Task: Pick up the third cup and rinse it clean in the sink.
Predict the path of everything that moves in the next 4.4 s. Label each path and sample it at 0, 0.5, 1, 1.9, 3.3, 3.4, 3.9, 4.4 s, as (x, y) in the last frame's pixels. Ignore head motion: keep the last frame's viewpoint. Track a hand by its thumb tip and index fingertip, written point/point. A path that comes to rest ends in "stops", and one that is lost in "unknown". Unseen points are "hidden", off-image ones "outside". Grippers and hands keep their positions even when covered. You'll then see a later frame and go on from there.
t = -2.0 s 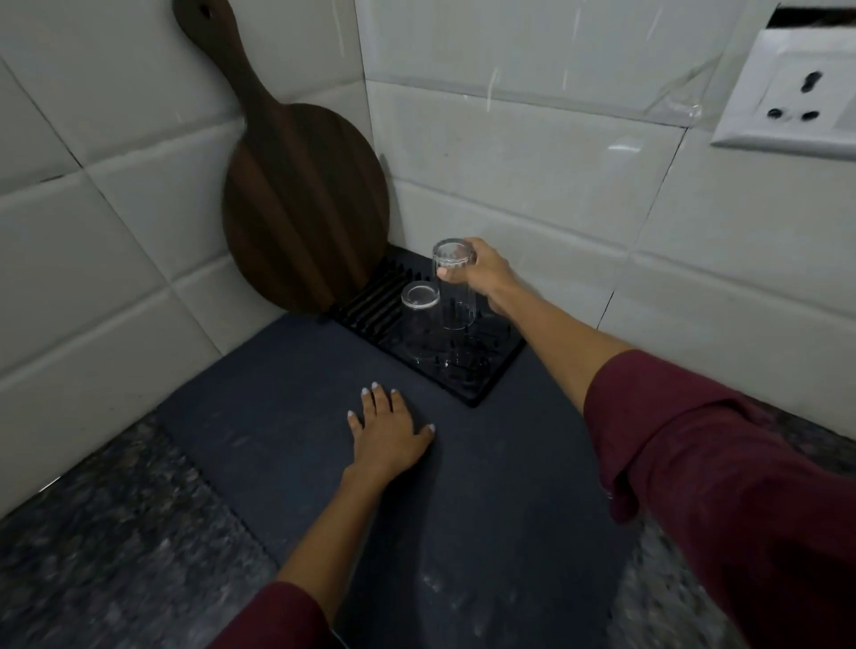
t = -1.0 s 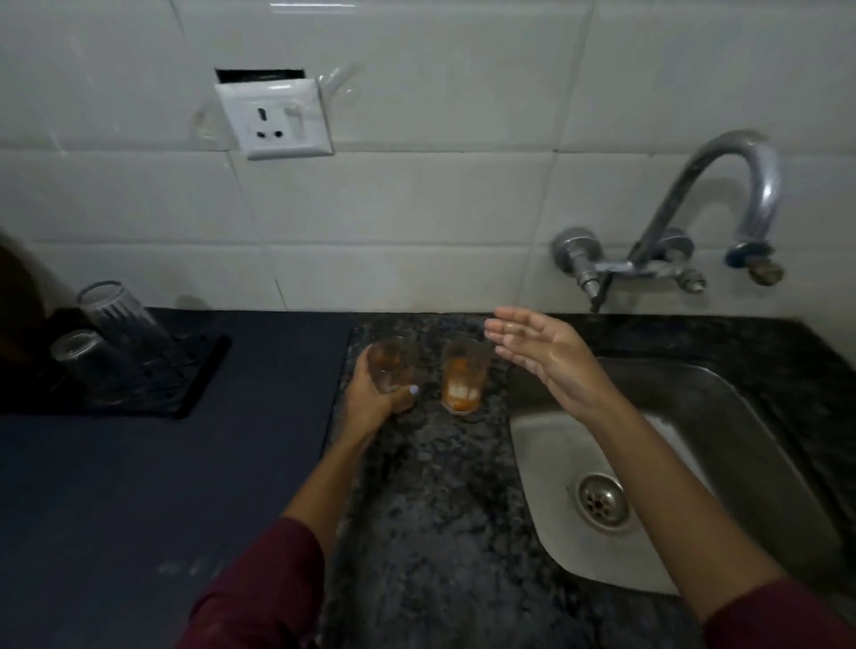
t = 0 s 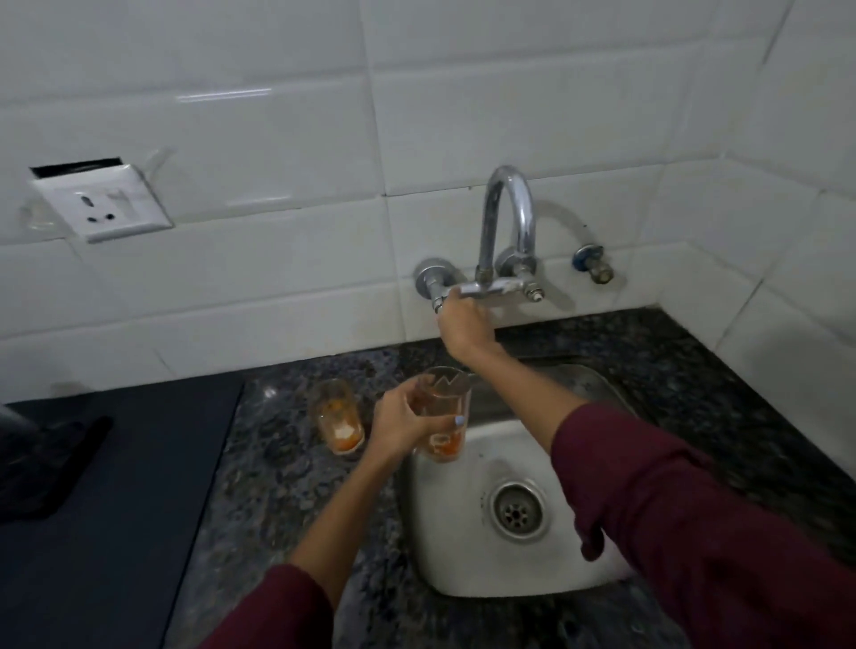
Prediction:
clear glass tumbler: (444, 413) (460, 418) (497, 400) (489, 411) (485, 409) (482, 408) (487, 411) (488, 449)
left hand: (466, 423)/(448, 386) (486, 424)/(471, 380) (487, 395)/(476, 371) (481, 384)/(490, 390) (468, 384)/(485, 394) (471, 380)/(481, 385) (477, 385)/(484, 390) (472, 430)/(480, 450)
right hand: (450, 307)/(461, 293) (456, 354)/(455, 330) (508, 374)/(501, 393) (494, 400)/(482, 400) (515, 420)/(496, 417) (502, 424)/(473, 416) (507, 437)/(476, 428) (507, 448)/(508, 443)

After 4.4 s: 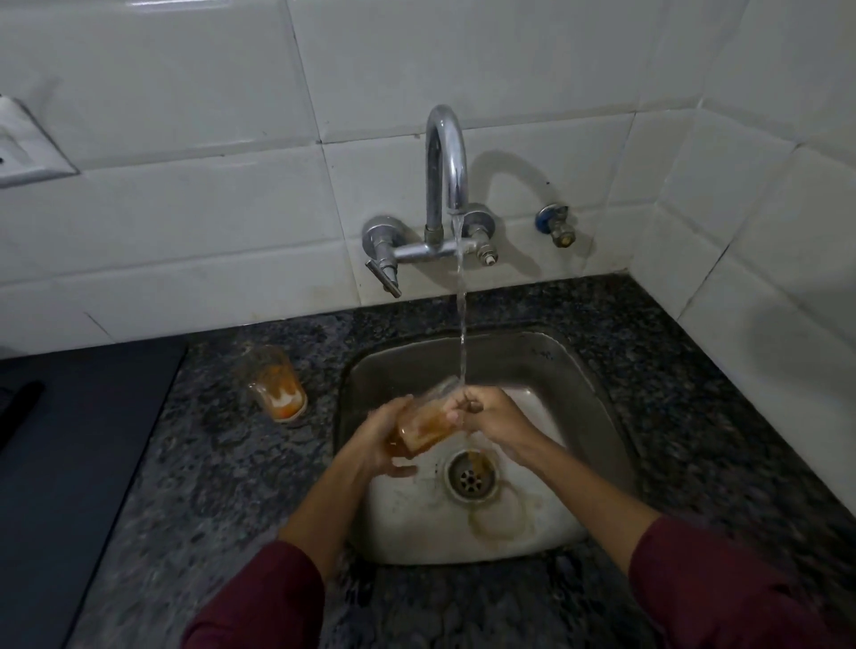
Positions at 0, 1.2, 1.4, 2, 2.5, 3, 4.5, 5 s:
clear glass tumbler: (429, 419) (451, 392) (451, 377) (454, 374) (451, 378) (457, 378) (444, 409) (456, 379)
left hand: (416, 400)/(426, 419) (477, 411)/(457, 365) (485, 397)/(445, 336) (488, 383)/(454, 333) (481, 388)/(453, 349) (488, 383)/(466, 352) (463, 363)/(459, 379) (437, 333)/(454, 350)
right hand: (445, 419)/(446, 414) (465, 349)/(455, 375) (462, 347)/(453, 365) (465, 343)/(453, 356) (461, 352)/(450, 361) (482, 352)/(466, 358) (457, 372)/(453, 365) (438, 413)/(456, 325)

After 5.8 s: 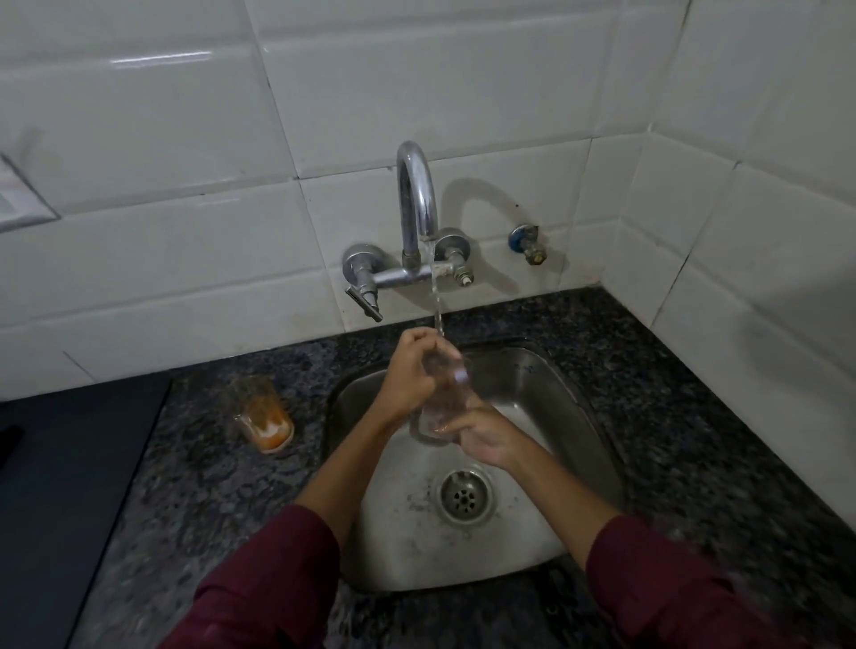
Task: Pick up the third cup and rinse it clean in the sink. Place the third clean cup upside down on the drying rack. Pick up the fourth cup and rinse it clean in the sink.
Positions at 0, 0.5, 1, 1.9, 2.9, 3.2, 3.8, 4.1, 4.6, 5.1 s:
clear glass tumbler: (443, 395) (441, 382) (458, 418) (488, 424) outside outside outside outside stops
clear glass tumbler: (261, 413) (261, 413) (261, 413) (261, 413) (261, 413) (261, 413) (261, 413) (261, 413) (262, 411) (345, 426)
left hand: (463, 374)/(458, 358) (458, 402)/(409, 330) (450, 404)/(407, 345) (425, 410)/(413, 382) (13, 505)/(1, 489) outside outside (112, 490)/(105, 451) (282, 425)/(252, 395) (368, 447)/(342, 406)
right hand: (432, 432)/(422, 379) (447, 419)/(437, 364) (460, 455)/(456, 410) (477, 438)/(472, 362) outside outside outside outside/(21, 405) (344, 344)/(359, 319) (371, 300)/(373, 276)

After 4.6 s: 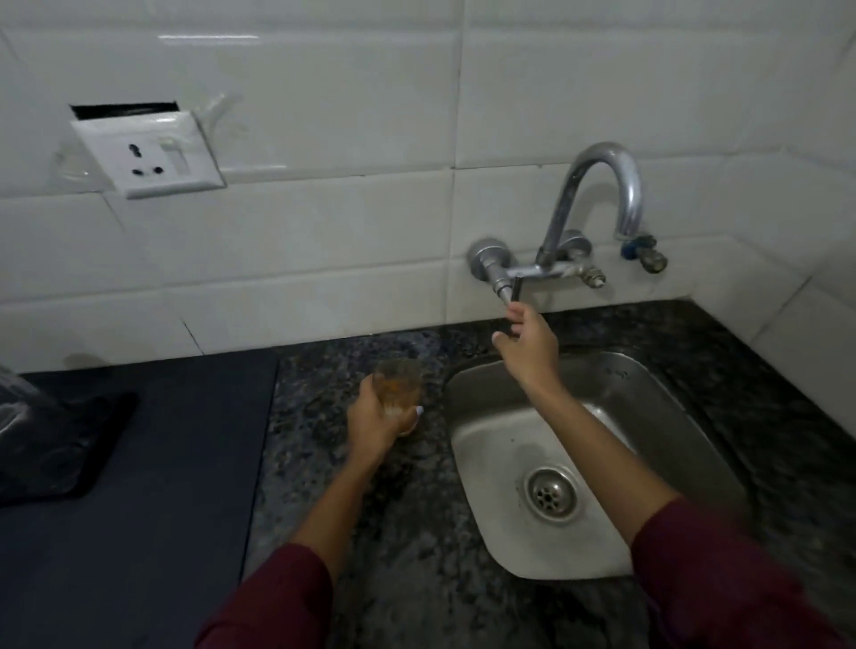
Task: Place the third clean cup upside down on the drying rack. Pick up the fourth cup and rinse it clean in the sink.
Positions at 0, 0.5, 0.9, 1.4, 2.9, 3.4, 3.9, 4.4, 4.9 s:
clear glass tumbler: (399, 395) (495, 415) (522, 413) (581, 385) (556, 371) (548, 376) (555, 372) (556, 368) (566, 388)
left hand: (422, 409)/(384, 378) (519, 437)/(484, 396) (552, 429)/(515, 388) (597, 405)/(564, 366) (538, 346)/(547, 355) (529, 350)/(536, 357) (538, 344)/(544, 350) (538, 341)/(549, 348) (546, 363)/(553, 373)
right hand: (495, 335)/(506, 312) (520, 294)/(517, 270) (529, 325)/(526, 314) (589, 377)/(585, 385) (579, 395)/(534, 380) (585, 394)/(565, 386) (571, 414)/(524, 374) (575, 405)/(528, 374) (583, 382)/(573, 376)

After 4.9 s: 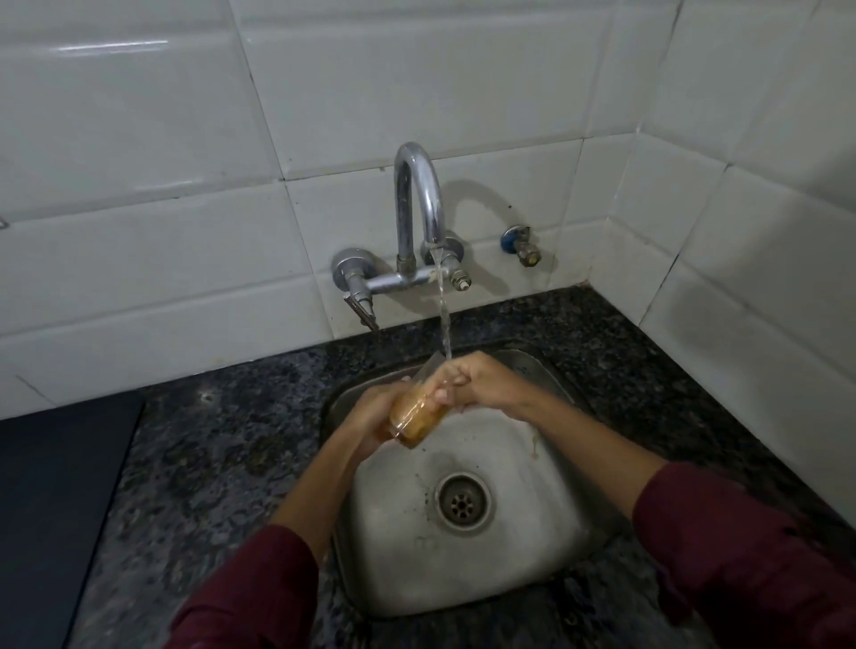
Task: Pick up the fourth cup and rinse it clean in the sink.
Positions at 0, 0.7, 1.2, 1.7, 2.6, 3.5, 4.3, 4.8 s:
clear glass tumbler: (424, 404) (430, 458) (435, 419) (435, 398) (440, 391) (442, 396) (442, 455) (436, 432)
left hand: (411, 377)/(423, 386) (428, 422)/(452, 464) (464, 430)/(442, 397) (462, 410)/(453, 380) (470, 400)/(445, 371) (470, 398)/(451, 362) (474, 429)/(457, 424) (415, 396)/(425, 402)
right hand: (433, 398)/(423, 392) (436, 419)/(435, 425) (449, 385)/(438, 397) (450, 347)/(445, 373) (454, 361)/(441, 368) (461, 341)/(457, 364) (455, 407)/(448, 412) (430, 436)/(449, 386)

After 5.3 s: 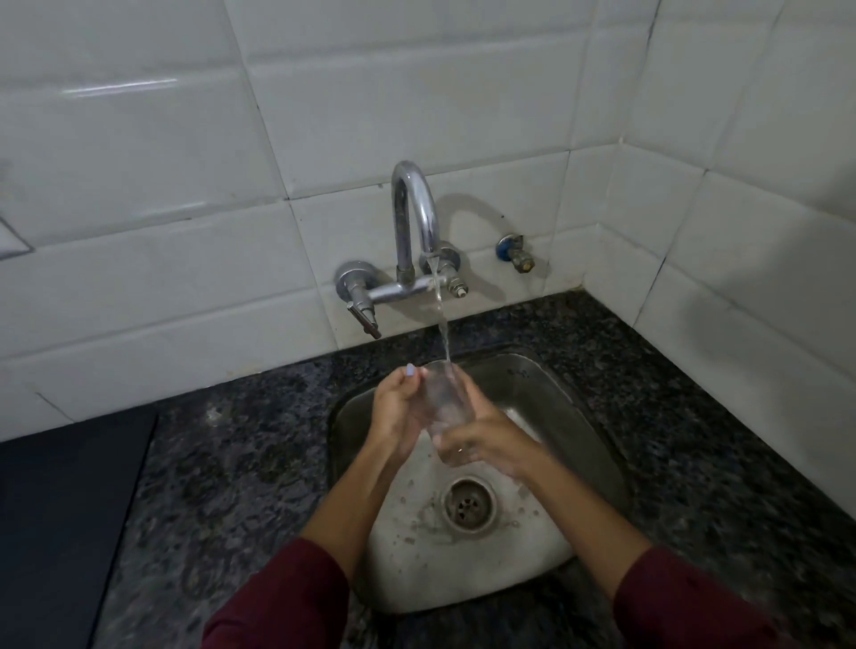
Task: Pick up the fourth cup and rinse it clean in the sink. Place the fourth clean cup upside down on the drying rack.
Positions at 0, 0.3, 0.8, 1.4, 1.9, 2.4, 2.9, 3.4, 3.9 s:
clear glass tumbler: (448, 407) (444, 394) (446, 388) (449, 403) (462, 393) (438, 422) (486, 410) (471, 439) (370, 435)
left hand: (418, 372)/(428, 380) (429, 355)/(443, 373) (430, 358)/(437, 365) (467, 426)/(425, 338) (468, 398)/(416, 351) (463, 404)/(411, 350) (375, 316)/(359, 319) (475, 481)/(451, 400) (393, 460)/(370, 425)
right hand: (431, 444)/(440, 362) (435, 438)/(442, 345) (432, 427)/(435, 348) (435, 408)/(423, 401) (466, 433)/(448, 372) (433, 463)/(419, 413) (501, 431)/(504, 381) (470, 456)/(454, 384) (340, 453)/(360, 405)

